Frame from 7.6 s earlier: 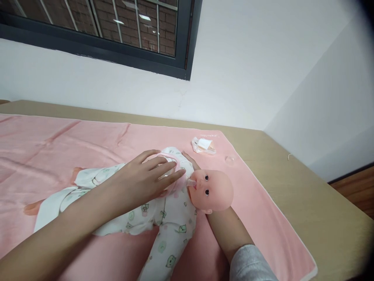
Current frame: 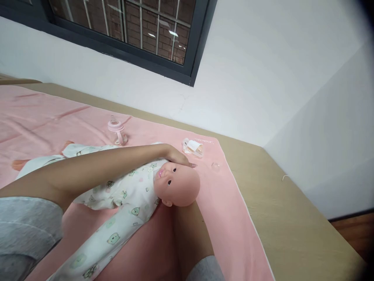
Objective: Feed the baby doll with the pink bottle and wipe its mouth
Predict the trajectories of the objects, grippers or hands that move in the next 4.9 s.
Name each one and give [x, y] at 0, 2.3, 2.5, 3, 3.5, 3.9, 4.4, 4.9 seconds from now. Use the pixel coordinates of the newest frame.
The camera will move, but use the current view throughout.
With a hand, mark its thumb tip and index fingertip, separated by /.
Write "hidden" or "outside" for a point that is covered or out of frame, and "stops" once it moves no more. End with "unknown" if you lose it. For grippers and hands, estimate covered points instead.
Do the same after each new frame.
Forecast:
white tissue: [193, 144] [193, 144] [193, 149] [185, 158] [165, 165] [164, 164] [160, 162] [165, 171]
left hand: [195, 171]/[189, 177] [201, 153]/[197, 155] [193, 139]/[191, 143] [170, 153]/[182, 143] [158, 168]/[159, 166] [154, 169]/[160, 165] [156, 159]/[158, 159] [164, 168]/[157, 168]

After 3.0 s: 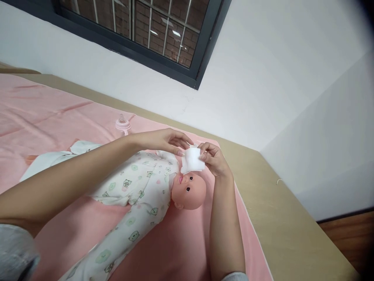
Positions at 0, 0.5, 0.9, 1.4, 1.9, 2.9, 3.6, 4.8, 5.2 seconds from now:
white tissue: [193, 160] [174, 164] [172, 161] [168, 159] [172, 169] [175, 180] [175, 180] [177, 172] [180, 169]
left hand: [184, 155]/[193, 146] [174, 170]/[174, 167] [171, 170]/[176, 166] [174, 161]/[175, 161] [178, 169]/[170, 169] [172, 179]/[168, 186] [172, 177]/[170, 184] [170, 168]/[180, 177] [168, 168]/[182, 175]
right hand: [200, 157]/[202, 155] [183, 165]/[187, 157] [178, 156]/[181, 147] [172, 156]/[179, 132] [195, 159]/[198, 152] [196, 161]/[197, 159] stops

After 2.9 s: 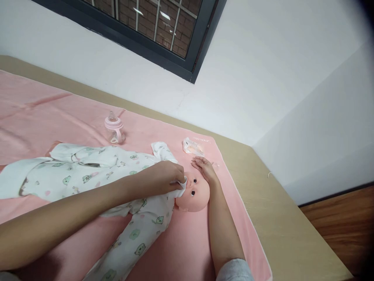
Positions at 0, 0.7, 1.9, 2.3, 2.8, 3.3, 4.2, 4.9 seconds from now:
white tissue: [181, 186] [180, 184] [181, 176] [184, 173] [185, 174] [186, 178] [183, 177] [182, 181]
left hand: [177, 184]/[172, 192] [176, 181]/[174, 189] [173, 172]/[183, 180] [171, 172]/[185, 178] [170, 172]/[187, 179] [174, 176]/[188, 185] [169, 172]/[183, 184] [169, 180]/[171, 191]

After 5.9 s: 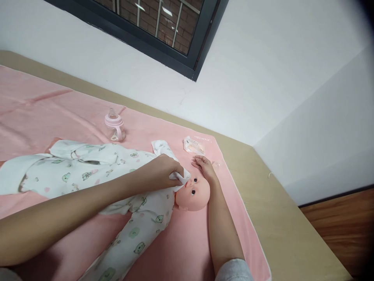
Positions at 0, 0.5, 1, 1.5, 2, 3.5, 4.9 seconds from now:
white tissue: [182, 179] [182, 175] [181, 173] [184, 171] [185, 170] [185, 164] [201, 152]
left hand: [178, 180]/[174, 185] [179, 177]/[176, 182] [178, 176]/[178, 180] [182, 175]/[182, 178] [181, 173]/[184, 176] [183, 167]/[187, 171] [103, 116]/[103, 103]
right hand: [196, 158]/[196, 157] [196, 158]/[196, 157] [196, 159]/[196, 157] [196, 158]/[196, 157] [196, 158]/[196, 157] [196, 157]/[196, 156] [206, 148]/[206, 148]

